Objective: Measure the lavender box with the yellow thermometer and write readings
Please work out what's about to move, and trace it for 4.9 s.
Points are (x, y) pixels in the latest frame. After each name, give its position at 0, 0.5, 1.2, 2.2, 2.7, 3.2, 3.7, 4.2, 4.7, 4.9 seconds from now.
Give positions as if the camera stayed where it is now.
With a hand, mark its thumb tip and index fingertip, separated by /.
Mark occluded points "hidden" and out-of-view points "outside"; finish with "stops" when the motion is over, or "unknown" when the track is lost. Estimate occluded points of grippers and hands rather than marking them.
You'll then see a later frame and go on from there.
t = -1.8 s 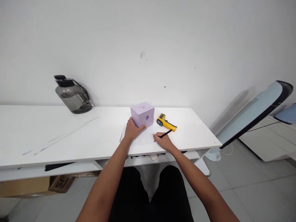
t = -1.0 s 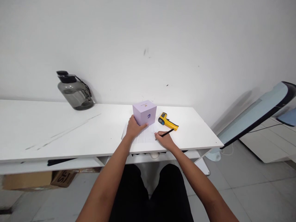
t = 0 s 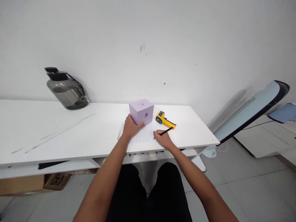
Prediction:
yellow infrared thermometer: (164, 120) (164, 120) (164, 120) (162, 118) (160, 112) (147, 119) (147, 118) (147, 118) (150, 119) (150, 121)
black pen: (164, 133) (163, 132) (165, 133) (144, 131) stops
left hand: (145, 123)/(135, 116) (145, 123)/(135, 116) (145, 123)/(135, 116) (144, 123)/(134, 116) (141, 119)/(134, 115) stops
right hand: (154, 132)/(157, 138) (154, 132)/(158, 138) (154, 130)/(155, 137) (160, 123)/(164, 117) (162, 107)/(158, 115) (149, 118)/(145, 124) (148, 119)/(145, 123) (147, 118)/(146, 123) (145, 125)/(150, 121) (143, 129)/(149, 122)

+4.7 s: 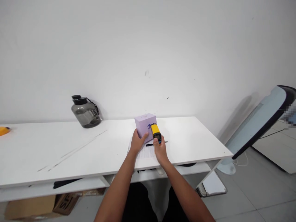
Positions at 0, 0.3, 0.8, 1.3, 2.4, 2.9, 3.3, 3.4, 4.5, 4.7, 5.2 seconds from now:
yellow infrared thermometer: (156, 133) (156, 135) (156, 135) (162, 138) (174, 136) (176, 137) stops
black pen: (153, 144) (153, 144) (153, 144) (153, 144) (153, 144) (153, 147) (159, 143) (165, 150) (178, 148) stops
right hand: (153, 139)/(156, 135) (151, 143)/(155, 136) (152, 144)/(155, 137) (157, 146)/(160, 140) (176, 141)/(177, 135) (163, 145)/(161, 141) (165, 143)/(163, 142) (162, 145)/(165, 146) (160, 150)/(162, 156) stops

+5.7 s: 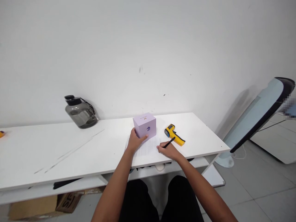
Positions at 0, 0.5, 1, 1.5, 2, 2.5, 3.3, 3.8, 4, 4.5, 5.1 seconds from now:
yellow infrared thermometer: (173, 134) (173, 134) (173, 134) (173, 134) (173, 134) (173, 134) (173, 134) (170, 131) (169, 133) (163, 133) (158, 137)
black pen: (167, 144) (168, 144) (168, 145) (169, 144) (168, 144) (168, 144) (153, 141) (150, 141) stops
right hand: (158, 147)/(161, 153) (158, 146)/(160, 152) (158, 147)/(160, 152) (159, 146)/(160, 152) (158, 147)/(163, 152) (158, 147)/(163, 152) (162, 143)/(159, 136) (169, 134)/(173, 131) (167, 138)/(172, 133) (160, 136)/(159, 137) (156, 145)/(159, 146)

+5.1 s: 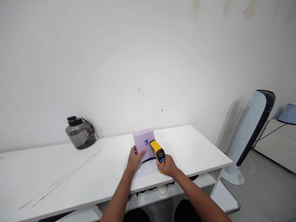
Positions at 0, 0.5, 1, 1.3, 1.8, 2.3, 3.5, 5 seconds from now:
lavender box: (144, 144) (145, 145) (147, 144) (147, 145) (141, 143) stops
yellow infrared thermometer: (159, 153) (156, 152) (158, 151) (158, 152) (166, 142) (166, 143) (168, 139) (168, 139)
black pen: (151, 159) (151, 159) (151, 159) (151, 159) (151, 159) (151, 159) (157, 140) (163, 144)
left hand: (144, 148)/(138, 145) (143, 149)/(137, 145) (145, 150)/(137, 145) (145, 150)/(138, 145) (142, 147)/(132, 145) stops
right hand: (157, 162)/(160, 163) (156, 161)/(159, 163) (156, 161)/(160, 162) (156, 161)/(158, 161) (165, 149)/(169, 141) (167, 149)/(168, 143) (162, 144)/(160, 143) (158, 144)/(159, 150)

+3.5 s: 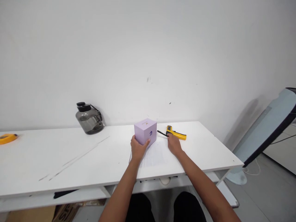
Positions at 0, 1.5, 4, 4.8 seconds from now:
black pen: (164, 134) (170, 138) (171, 137) (164, 144)
right hand: (168, 137)/(166, 137) (164, 137)/(165, 144) (164, 136)/(164, 137) (173, 135)/(174, 130)

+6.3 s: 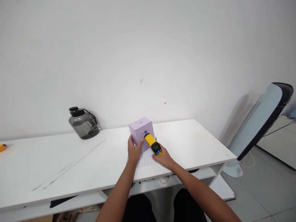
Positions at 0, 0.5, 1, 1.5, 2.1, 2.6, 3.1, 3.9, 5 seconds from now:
yellow infrared thermometer: (154, 144) (153, 144) (154, 144) (162, 139) (161, 138) (169, 131) (168, 133) (170, 134) (170, 134)
black pen: (156, 139) (156, 139) (156, 139) (156, 139) (156, 139) (156, 139) (156, 139) (169, 143) (174, 138)
right hand: (152, 155)/(152, 148) (152, 155)/(152, 148) (151, 155)/(152, 147) (158, 145)/(160, 140) (158, 145)/(163, 139) (167, 135)/(170, 130) (166, 137)/(167, 132) (158, 142)/(157, 141) (162, 139)/(160, 135)

